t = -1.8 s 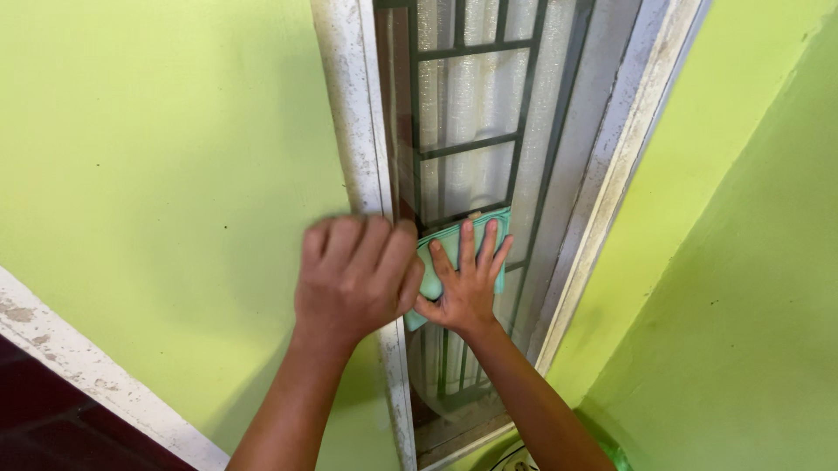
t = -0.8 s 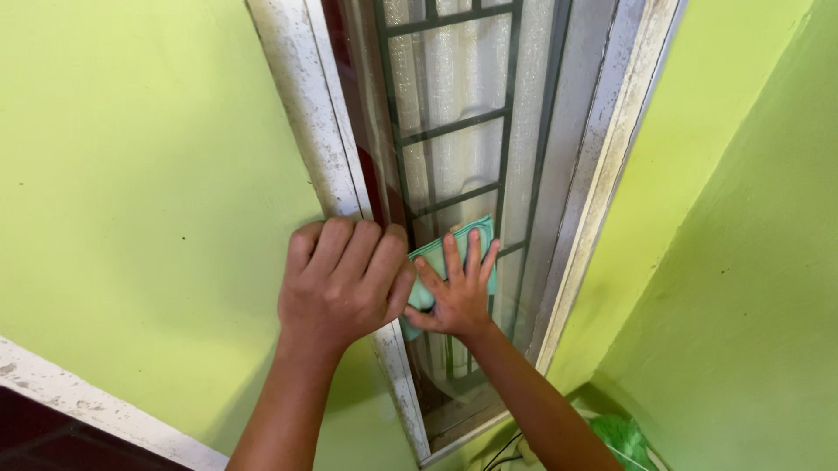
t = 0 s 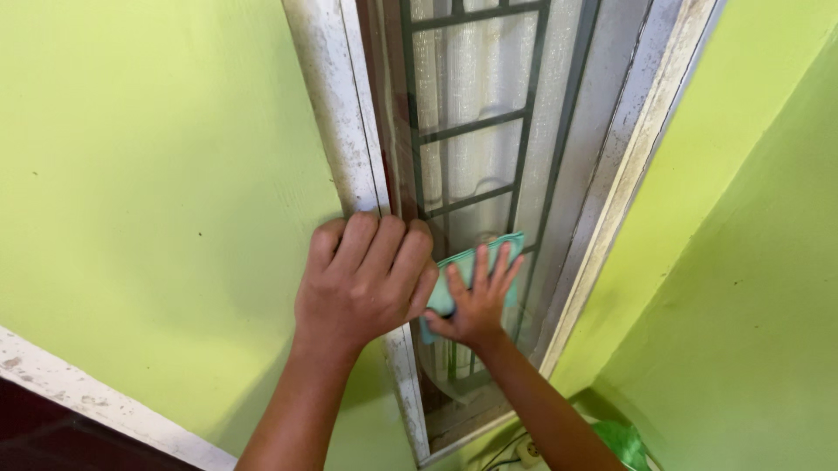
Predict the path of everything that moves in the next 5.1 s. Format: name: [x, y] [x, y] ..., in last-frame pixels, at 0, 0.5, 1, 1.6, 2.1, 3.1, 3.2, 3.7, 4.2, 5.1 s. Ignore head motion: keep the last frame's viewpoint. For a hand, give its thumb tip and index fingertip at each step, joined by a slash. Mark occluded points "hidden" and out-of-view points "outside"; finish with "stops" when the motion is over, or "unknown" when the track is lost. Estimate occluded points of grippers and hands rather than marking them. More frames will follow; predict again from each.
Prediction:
folded mint green cleaning cloth: [471, 280] [517, 270] [472, 286] [522, 276] [462, 296] [452, 309] [455, 303] [456, 303] [453, 304] [473, 303]
left hand: [414, 243]/[408, 238] [409, 237]/[403, 244] [413, 241]/[405, 236] [421, 249]/[408, 245] [410, 286]/[404, 265] [392, 344]/[401, 316] [388, 343]/[400, 317] [388, 341]/[399, 314] stops
right hand: [423, 313]/[450, 265] [480, 293]/[509, 249] [427, 310]/[454, 266] [489, 295]/[515, 255] [418, 326]/[433, 285] [415, 340]/[431, 296] [424, 331]/[431, 285] [435, 337]/[410, 307] [431, 338]/[407, 312] [453, 304]/[511, 271]

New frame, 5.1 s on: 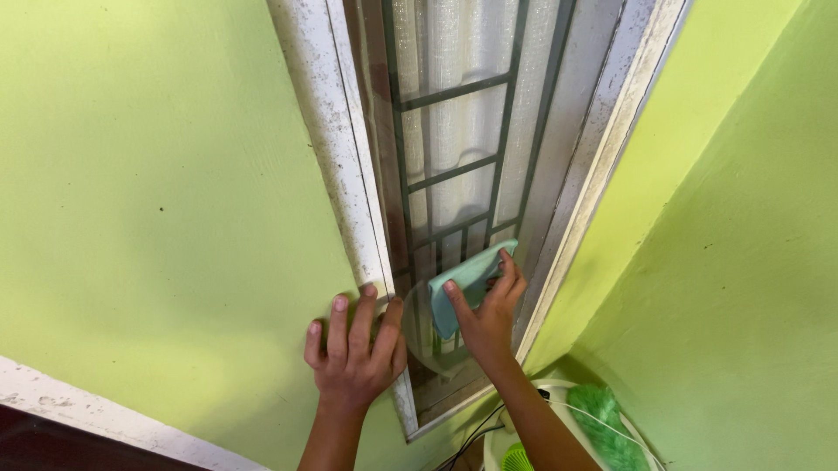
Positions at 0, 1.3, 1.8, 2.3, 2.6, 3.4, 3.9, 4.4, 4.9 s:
folded mint green cleaning cloth: [469, 284] [502, 263] [500, 272] [517, 239] [505, 274] [463, 249] [445, 301] [464, 208] [494, 298]
right hand: [449, 285]/[506, 251] [469, 283]/[516, 238] [470, 296]/[519, 249] [485, 267]/[542, 208] [472, 300]/[522, 250] [426, 263]/[486, 215] [419, 313]/[449, 277] [425, 218]/[482, 172] [474, 303]/[513, 278]

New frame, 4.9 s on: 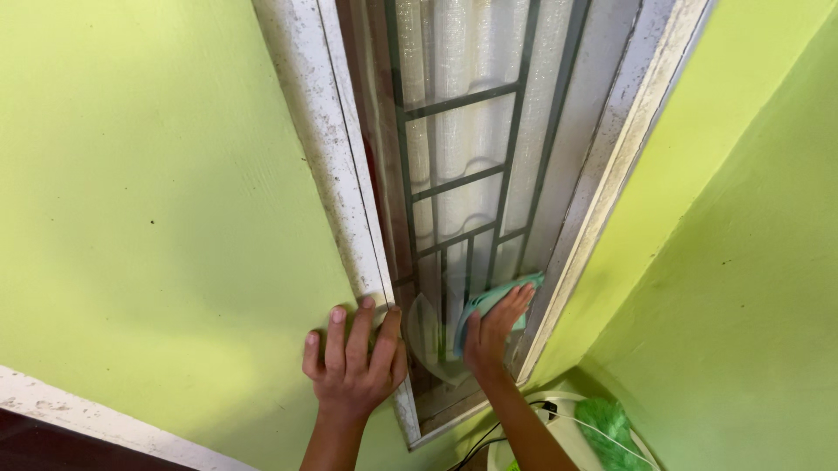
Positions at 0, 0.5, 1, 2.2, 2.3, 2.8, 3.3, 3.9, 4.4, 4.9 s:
folded mint green cleaning cloth: [498, 306] [531, 212] [476, 307] [447, 339] [447, 341] [468, 255] [451, 327] [475, 260] [487, 285] [526, 359]
right hand: [476, 310]/[517, 286] [503, 210]/[559, 176] [452, 312]/[494, 283] [418, 358]/[445, 332] [420, 359]/[448, 334] [434, 264]/[483, 228] [423, 342]/[454, 313] [446, 268]/[490, 233] [492, 285]/[487, 258] [566, 337]/[525, 307]

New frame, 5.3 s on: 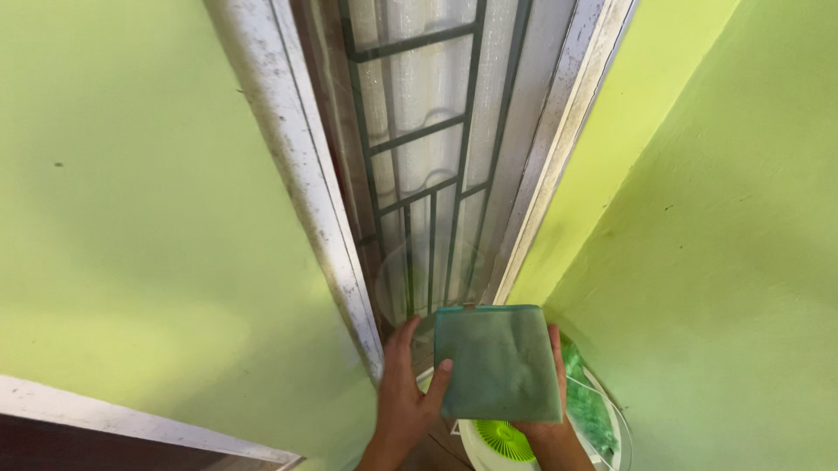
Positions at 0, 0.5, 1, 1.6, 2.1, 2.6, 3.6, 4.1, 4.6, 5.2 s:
folded mint green cleaning cloth: [498, 362] [493, 384] [493, 405] [448, 403] [432, 382] [435, 362] [506, 350] [505, 344] [498, 330] [483, 333]
left hand: [436, 359]/[422, 329] [446, 364]/[454, 359] [445, 387]/[455, 383] [426, 401]/[427, 384] [411, 374]/[414, 363] [445, 369]/[439, 363] [507, 369]/[507, 332] [509, 360]/[506, 325] [498, 355]/[496, 319] [483, 346]/[473, 308]
right hand: [548, 327]/[495, 313] [545, 355]/[523, 346] [557, 372]/[537, 360] [532, 430]/[508, 438] [487, 400]/[469, 401] [491, 386]/[491, 372] [516, 374]/[517, 364] [522, 372]/[522, 358] [509, 366]/[510, 355] [501, 356]/[500, 341]

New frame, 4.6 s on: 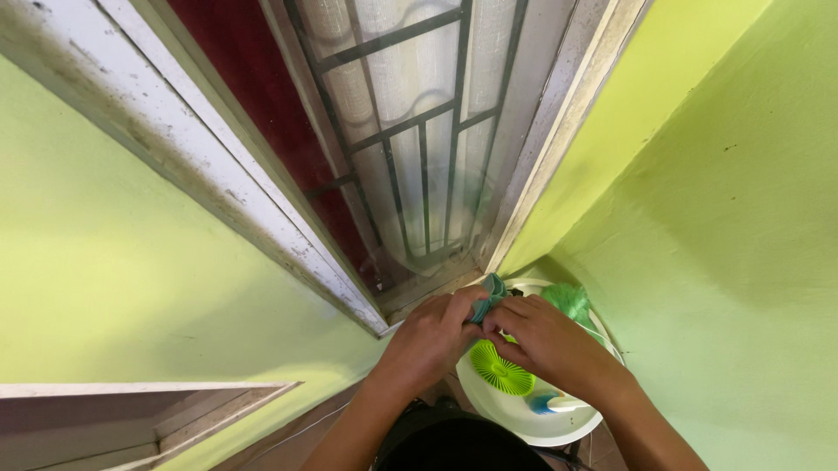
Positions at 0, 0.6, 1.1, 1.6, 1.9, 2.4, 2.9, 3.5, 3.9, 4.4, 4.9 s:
folded mint green cleaning cloth: [482, 306] [461, 310] [450, 313] [443, 324] [442, 324] [437, 301] [434, 294] [425, 288] [432, 283] [435, 280] [424, 296]
left hand: [479, 333]/[480, 293] [462, 323]/[453, 280] [451, 319]/[438, 278] [451, 320]/[431, 276] [451, 319]/[429, 276] [446, 313]/[428, 276] [434, 315]/[423, 275] [428, 307]/[415, 272] [431, 309]/[421, 273] [435, 303]/[424, 263] [418, 274]/[417, 267]
right hand: [489, 348]/[492, 335] [480, 338]/[480, 321] [473, 332]/[471, 322] [467, 328]/[468, 320] [466, 329]/[465, 322] [465, 325]/[456, 311] [449, 328]/[449, 312] [441, 319]/[439, 300] [442, 324]/[438, 304] [446, 312]/[445, 296] [435, 368]/[431, 380]

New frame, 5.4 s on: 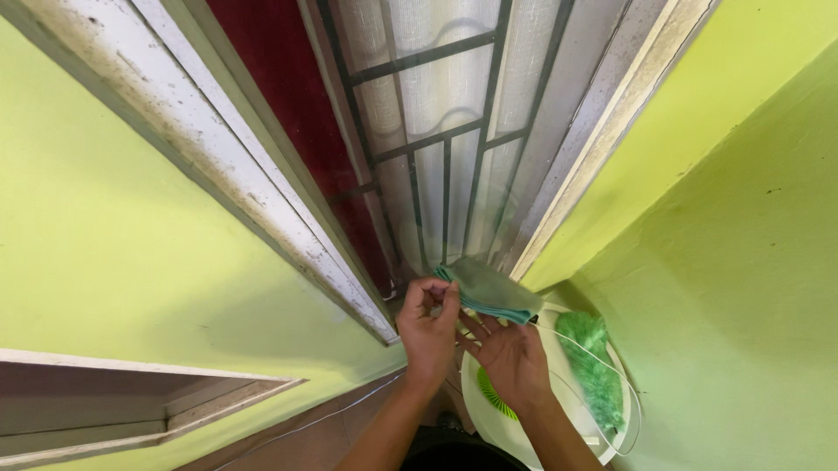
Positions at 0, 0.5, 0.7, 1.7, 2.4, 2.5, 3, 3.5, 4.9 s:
folded mint green cleaning cloth: [490, 290] [496, 242] [451, 250] [471, 171] [454, 179] [475, 156] [465, 144] [428, 191] [446, 168]
left hand: [454, 289]/[448, 286] [451, 286]/[442, 282] [429, 306]/[418, 302] [389, 337]/[395, 318] [325, 292]/[315, 297] [294, 280]/[286, 288] [291, 260]/[260, 304] [293, 264]/[279, 279] [334, 266]/[333, 228]
right hand: [519, 313]/[486, 293] [488, 264]/[504, 229] [457, 271]/[466, 230] [446, 199]/[448, 155] [423, 209]/[448, 153] [423, 180]/[470, 109] [402, 179]/[447, 115] [373, 232]/[386, 184] [389, 187]/[414, 134]

